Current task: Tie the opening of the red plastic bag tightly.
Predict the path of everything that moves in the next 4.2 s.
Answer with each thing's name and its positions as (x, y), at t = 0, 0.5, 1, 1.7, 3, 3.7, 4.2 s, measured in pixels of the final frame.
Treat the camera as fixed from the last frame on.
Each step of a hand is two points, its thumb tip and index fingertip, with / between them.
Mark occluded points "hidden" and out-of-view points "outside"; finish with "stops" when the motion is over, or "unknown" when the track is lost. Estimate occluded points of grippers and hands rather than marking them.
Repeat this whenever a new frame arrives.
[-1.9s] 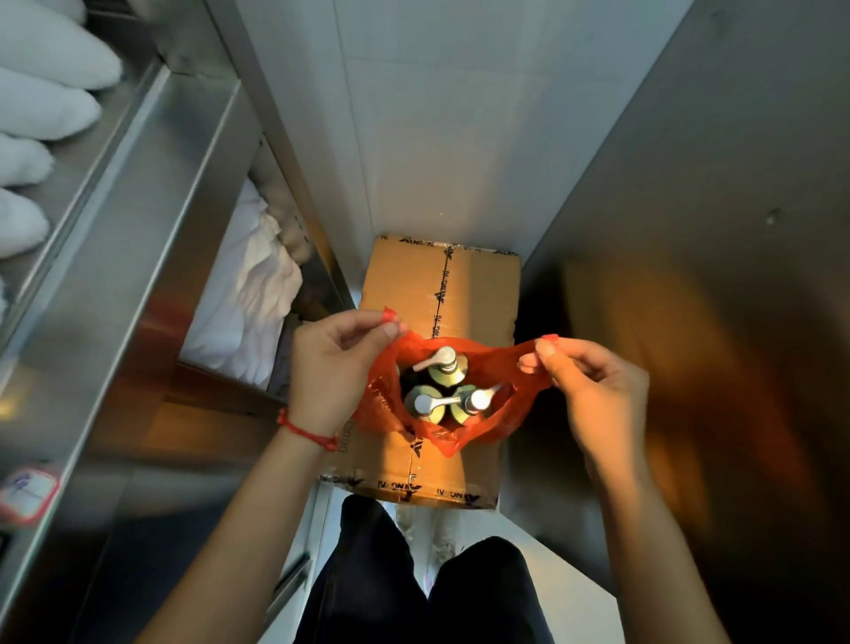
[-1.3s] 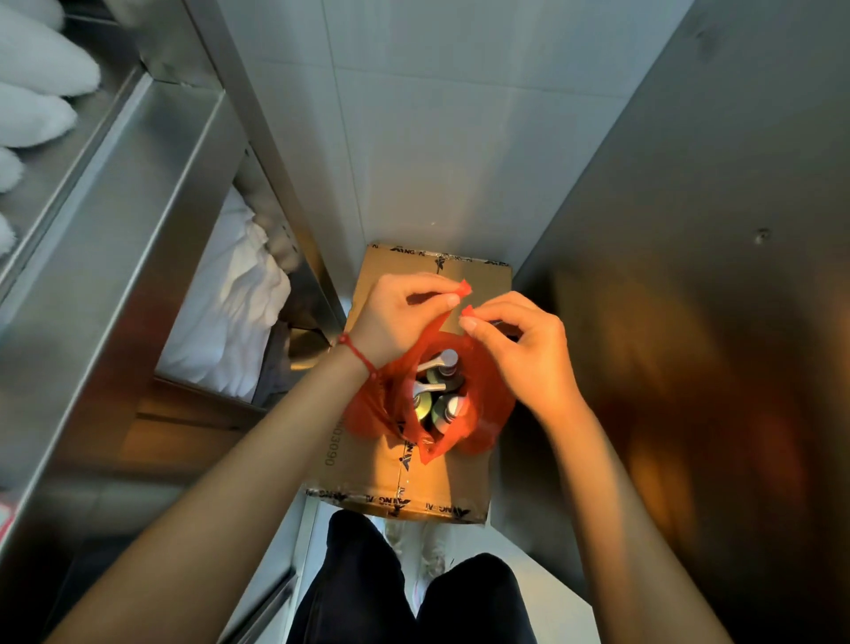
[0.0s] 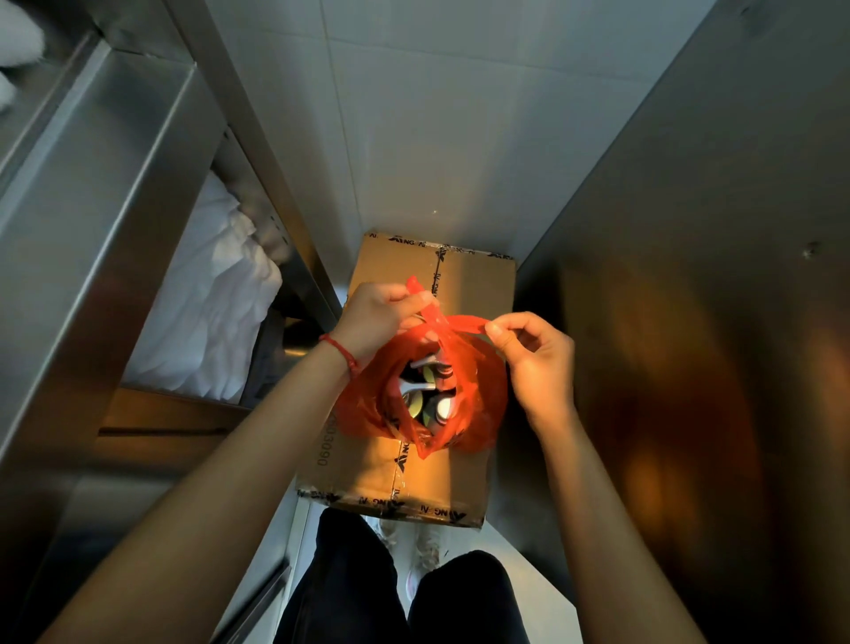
red plastic bag with pump bottles: (425, 390) (418, 398) (423, 400) (426, 395) (427, 403) (422, 409) (419, 474)
left hand: (431, 294)/(434, 314) (429, 302)/(440, 310) (435, 306)/(449, 313) (432, 303)/(439, 318) (445, 320)/(461, 319) (437, 309)/(453, 298) (401, 345)/(405, 320)
right hand: (484, 328)/(487, 326) (429, 347)/(448, 344) (426, 347)/(447, 371) (447, 322)/(444, 334) (450, 303)/(447, 306) (424, 354)/(421, 342) (435, 393)/(426, 397)

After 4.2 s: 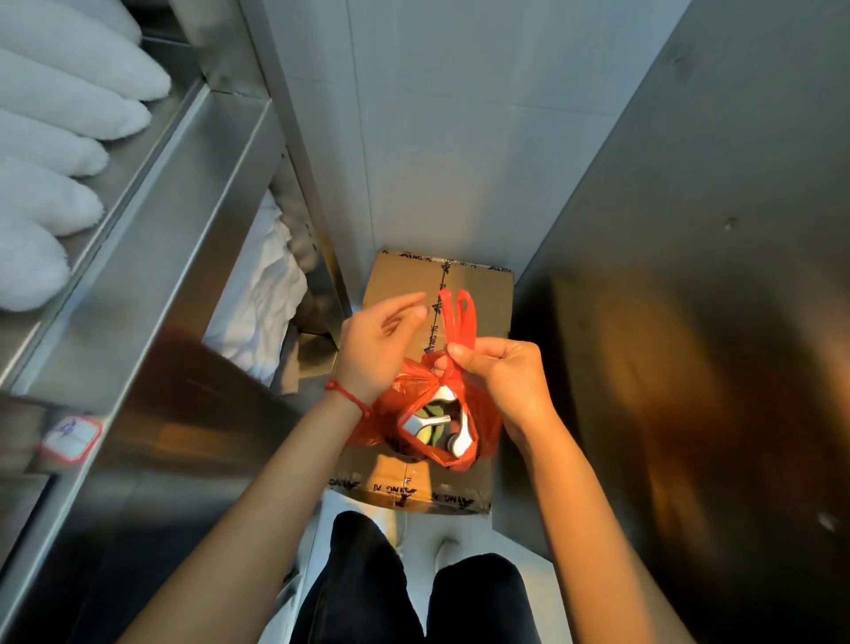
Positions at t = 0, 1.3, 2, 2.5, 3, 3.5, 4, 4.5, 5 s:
red plastic bag with pump bottles: (436, 413) outside outside outside hidden hidden hidden hidden hidden
left hand: (420, 311)/(422, 293) outside outside unknown
right hand: (448, 347)/(441, 351) outside outside unknown

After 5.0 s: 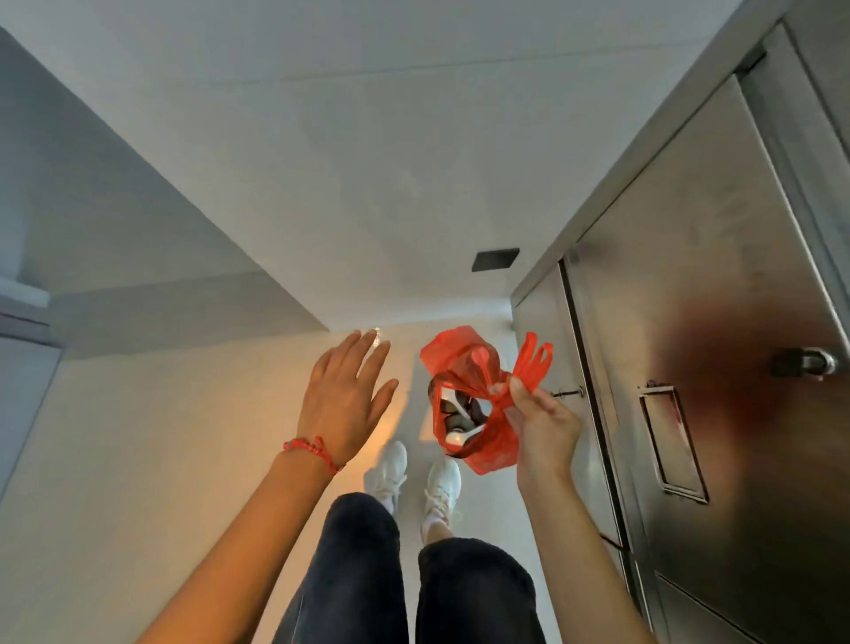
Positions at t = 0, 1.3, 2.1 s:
red plastic bag with pump bottles: (471, 401) (445, 341) (451, 342)
left hand: (393, 379)/(379, 356) (409, 345)/(403, 336) (420, 346)/(413, 343)
right hand: (506, 379)/(502, 378) (462, 338)/(459, 338) (471, 344)/(476, 340)

